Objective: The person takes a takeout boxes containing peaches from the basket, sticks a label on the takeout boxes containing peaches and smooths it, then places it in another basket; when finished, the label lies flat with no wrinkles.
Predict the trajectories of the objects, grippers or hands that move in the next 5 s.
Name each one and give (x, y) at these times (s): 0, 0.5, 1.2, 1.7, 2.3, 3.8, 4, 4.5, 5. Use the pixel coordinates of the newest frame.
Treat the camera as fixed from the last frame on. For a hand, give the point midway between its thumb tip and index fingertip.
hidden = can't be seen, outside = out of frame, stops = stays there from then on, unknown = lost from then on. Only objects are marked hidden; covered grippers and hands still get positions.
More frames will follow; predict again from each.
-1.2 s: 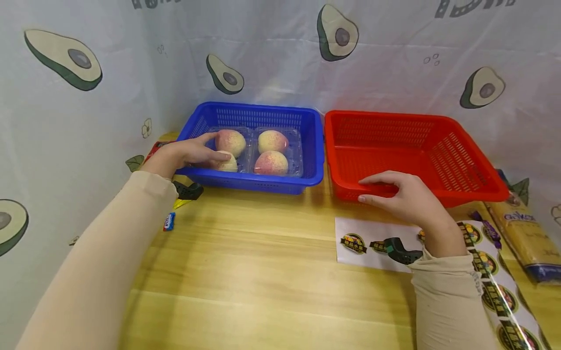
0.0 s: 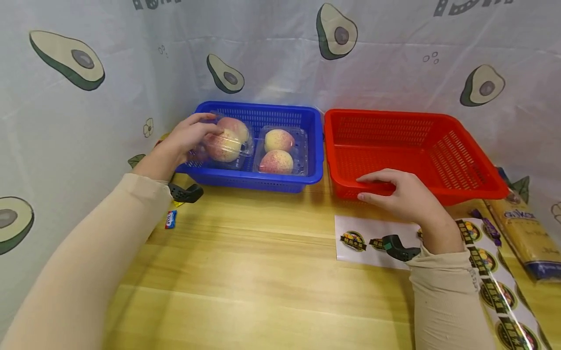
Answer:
clear plastic box of two peaches: (226, 141) (226, 129) (280, 244) (283, 238) (285, 230) stops
left hand: (227, 119) (214, 109) (277, 218) (278, 215) (279, 204) (275, 225) (274, 226) unknown
right hand: (371, 191) (370, 190) (373, 188) (372, 188) (373, 188) (366, 232) (365, 234) (365, 238) (367, 234)

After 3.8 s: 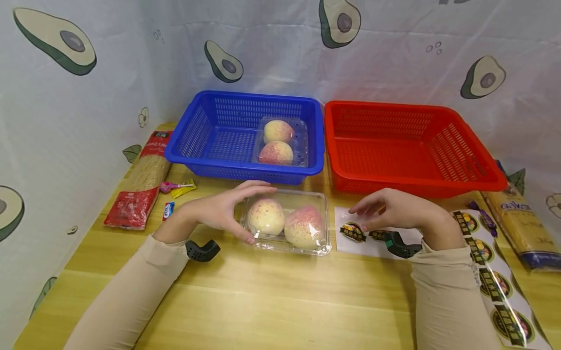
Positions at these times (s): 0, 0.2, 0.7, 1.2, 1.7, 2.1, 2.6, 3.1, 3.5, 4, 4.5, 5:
black and gold fruit label: (352, 231) (352, 231) (352, 232) (353, 230) (351, 223) (307, 213) (286, 213) stops
right hand: (367, 224) (365, 227) (365, 231) (368, 227) (366, 220) (325, 212) (303, 211) (299, 213) (298, 212) (297, 211) (295, 209) (291, 216)

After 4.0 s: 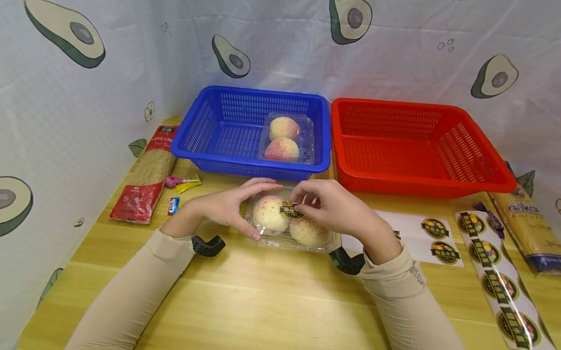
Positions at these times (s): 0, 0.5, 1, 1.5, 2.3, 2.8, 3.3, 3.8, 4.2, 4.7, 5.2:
clear plastic box of two peaches: (290, 219) (290, 219) (291, 219) (292, 220) (292, 220) (293, 220) (289, 232) (285, 227) (284, 226) (281, 223) (280, 217)
black and gold fruit label: (292, 210) (294, 207) (294, 209) (296, 210) (296, 210) (296, 210) (291, 221) (286, 217) (283, 215) (279, 214) (276, 206)
right hand: (304, 209) (302, 207) (297, 214) (311, 215) (305, 213) (315, 210) (307, 204) (296, 205) (294, 206) (292, 206) (290, 197)

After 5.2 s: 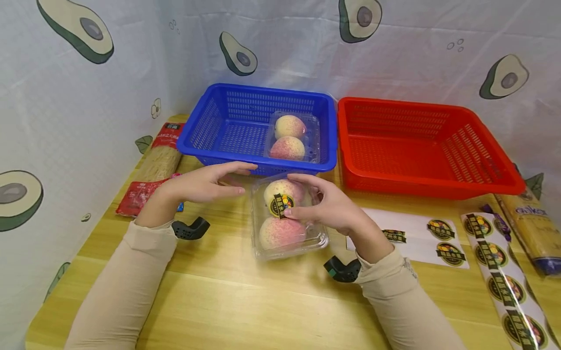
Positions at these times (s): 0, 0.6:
clear plastic box of two peaches: (286, 216) (316, 205)
black and gold fruit label: (281, 205) (316, 193)
left hand: (260, 180) (211, 126)
right hand: (296, 196) (331, 182)

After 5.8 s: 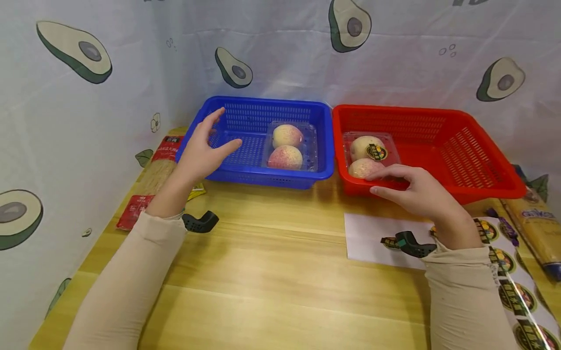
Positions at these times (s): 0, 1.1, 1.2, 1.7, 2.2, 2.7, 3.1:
clear plastic box of two peaches: (289, 147) (289, 147) (290, 147) (291, 142) (291, 141) (293, 142) (300, 122)
left hand: (241, 121) (285, 132) (287, 133) (293, 129) (303, 127) (306, 124) (305, 96)

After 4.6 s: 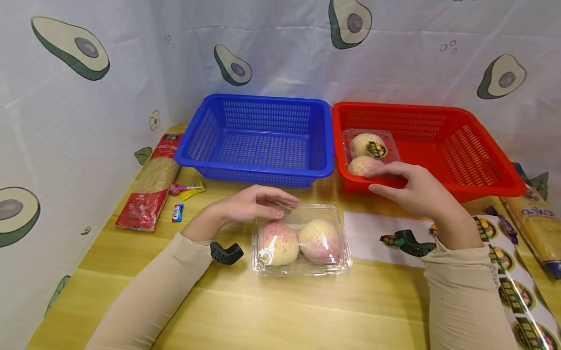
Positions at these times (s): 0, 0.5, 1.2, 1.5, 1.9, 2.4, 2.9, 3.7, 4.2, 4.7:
black and gold fruit label: (390, 240) (390, 240) (390, 240) (392, 241) (392, 242) (391, 237) (386, 225) (316, 211) (303, 224) (302, 225)
right hand: (380, 184) (393, 196) (397, 231) (401, 237) (402, 240) (403, 235) (399, 225) (325, 217) (313, 225) (310, 229)

